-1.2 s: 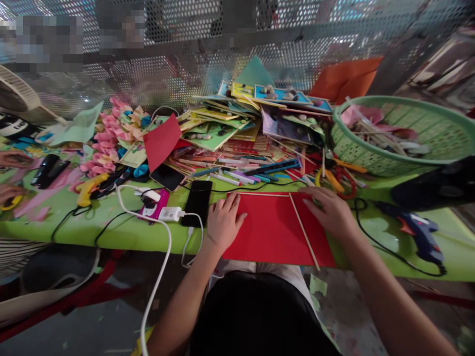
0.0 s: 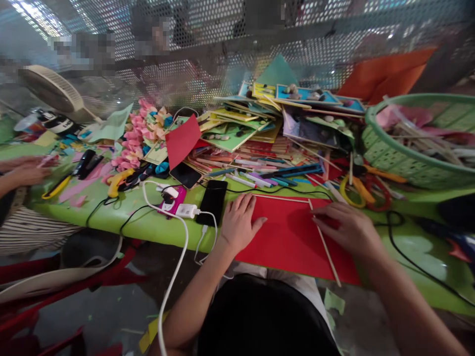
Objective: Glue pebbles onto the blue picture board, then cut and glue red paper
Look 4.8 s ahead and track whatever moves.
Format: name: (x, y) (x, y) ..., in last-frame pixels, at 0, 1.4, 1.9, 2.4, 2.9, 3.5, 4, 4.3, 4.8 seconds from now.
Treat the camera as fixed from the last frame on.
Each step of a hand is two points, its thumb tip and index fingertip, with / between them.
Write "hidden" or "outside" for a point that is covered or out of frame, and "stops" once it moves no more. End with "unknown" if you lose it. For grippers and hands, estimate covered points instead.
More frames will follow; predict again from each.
left hand: (265, 217)/(256, 197) (268, 220)/(257, 196) (269, 221)/(256, 197) (268, 220)/(256, 196) (266, 218)/(256, 196) (266, 218)/(256, 196) (268, 221)/(261, 198) (301, 235)/(299, 211) (317, 235)/(315, 212)
right hand: (315, 217)/(311, 214) (313, 214)/(306, 201) (314, 215)/(308, 202) (314, 215)/(308, 201) (322, 233)/(314, 218) (319, 240)/(314, 223) (325, 244)/(316, 229) (328, 248)/(318, 232) (334, 257)/(324, 241)

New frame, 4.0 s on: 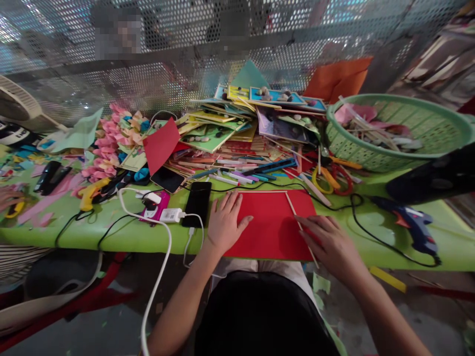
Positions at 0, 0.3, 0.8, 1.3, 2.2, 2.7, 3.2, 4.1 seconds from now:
left hand: (251, 216)/(244, 195) (281, 225)/(279, 203) (295, 223)/(293, 202) (295, 221)/(293, 200) (293, 221)/(293, 200) (292, 222)/(293, 200) (293, 220)/(292, 199) (290, 216)/(288, 198)
right hand: (303, 230)/(294, 218) (305, 233)/(296, 221) (311, 240)/(302, 228) (308, 240)/(299, 227) (314, 238)/(300, 225) (312, 238)/(299, 226) (323, 229)/(309, 218) (324, 194)/(327, 197)

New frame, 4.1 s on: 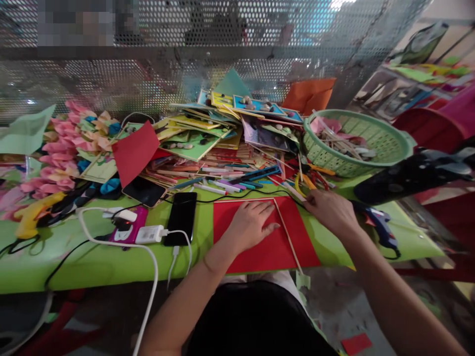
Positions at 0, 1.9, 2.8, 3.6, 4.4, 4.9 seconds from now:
left hand: (280, 225)/(276, 206) (282, 229)/(272, 230) (276, 224)/(279, 212) stops

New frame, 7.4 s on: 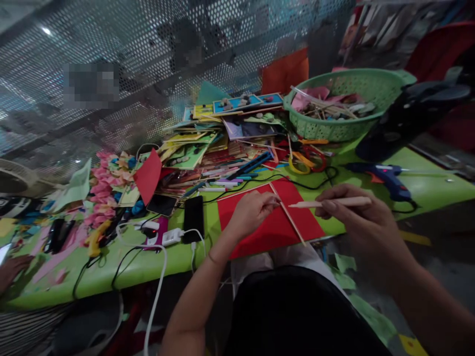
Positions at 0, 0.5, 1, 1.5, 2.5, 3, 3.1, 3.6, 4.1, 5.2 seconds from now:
long wooden stick: (287, 214) (287, 214) (287, 214) (287, 214) (306, 203) (312, 200) (312, 200) (311, 224) (302, 224) hidden
short wooden stick: (247, 190) (247, 190) (247, 190) (247, 190) (248, 188) (245, 170) (242, 169) (272, 204) (280, 193) hidden
pale pink pen: (330, 203) (310, 206) (320, 206) (241, 153) hidden hidden hidden hidden hidden hidden
left hand: (278, 203)/(280, 204) (286, 210)/(281, 217) (296, 215)/(289, 216) (239, 167)/(241, 171) (244, 189)/(246, 190) (240, 178)/(244, 172) (242, 176)/(246, 171) (282, 196)/(280, 193) (286, 198)/(286, 197) (226, 174)/(227, 166)
right hand: (321, 201)/(321, 202) (308, 201)/(301, 205) (316, 190)/(310, 209) (300, 201)/(296, 195) (324, 217)/(319, 214) (336, 215)/(333, 217) (337, 215)/(334, 215) (333, 220)/(329, 217) (309, 238)/(317, 241) (303, 206)/(302, 208)

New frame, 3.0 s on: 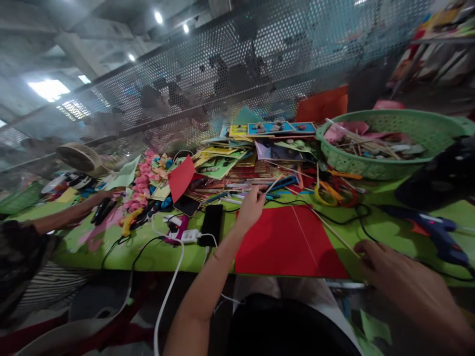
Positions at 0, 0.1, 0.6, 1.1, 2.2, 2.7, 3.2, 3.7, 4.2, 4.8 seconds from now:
long wooden stick: (336, 234) (336, 234) (332, 260) (321, 257) hidden hidden hidden hidden hidden hidden
short wooden stick: (269, 189) (266, 187) (290, 227) (300, 219) hidden hidden hidden hidden hidden hidden
orange craft knife: (332, 193) (332, 193) (332, 193) (332, 193) (332, 193) (332, 193) (332, 193) (332, 190) (318, 186) (286, 183)
left hand: (262, 195)/(267, 190) (265, 194)/(269, 189) (303, 222)/(301, 218) (307, 225)/(308, 223) (249, 188)/(251, 181) (245, 221)/(247, 210) (269, 251)/(269, 235) (273, 256)/(270, 237) (274, 257)/(270, 238) (283, 273)/(274, 242)
right hand: (363, 257)/(359, 258) (364, 257)/(361, 257) (359, 262)/(355, 258) (327, 274)/(337, 280) (325, 237)/(323, 239) (335, 232)/(329, 238) (325, 231)/(325, 233) (330, 194)/(333, 191) (321, 192)/(324, 190) (320, 183)/(320, 183)

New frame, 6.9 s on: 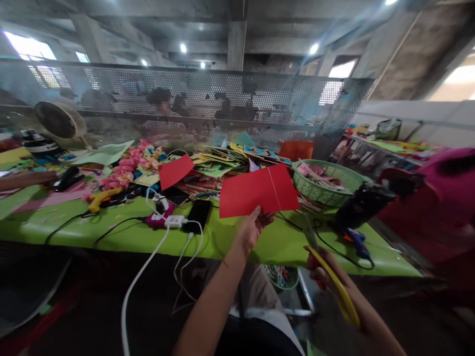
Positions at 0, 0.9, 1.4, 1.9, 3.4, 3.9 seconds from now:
large red paper sheet: (258, 192) (263, 196) (263, 196) (266, 200) stops
yellow-handled scissors: (324, 265) (310, 253) (310, 254) (311, 254) stops
left hand: (262, 203)/(263, 209) (269, 214)/(272, 219) (269, 216)/(274, 220) (272, 216)/(276, 220) (275, 220)/(278, 224) (277, 223)/(281, 225)
right hand: (316, 266)/(307, 249) (302, 253)/(294, 240) (302, 254)/(294, 241) (302, 255)/(296, 243) (300, 254)/(299, 246) (300, 254)/(300, 248)

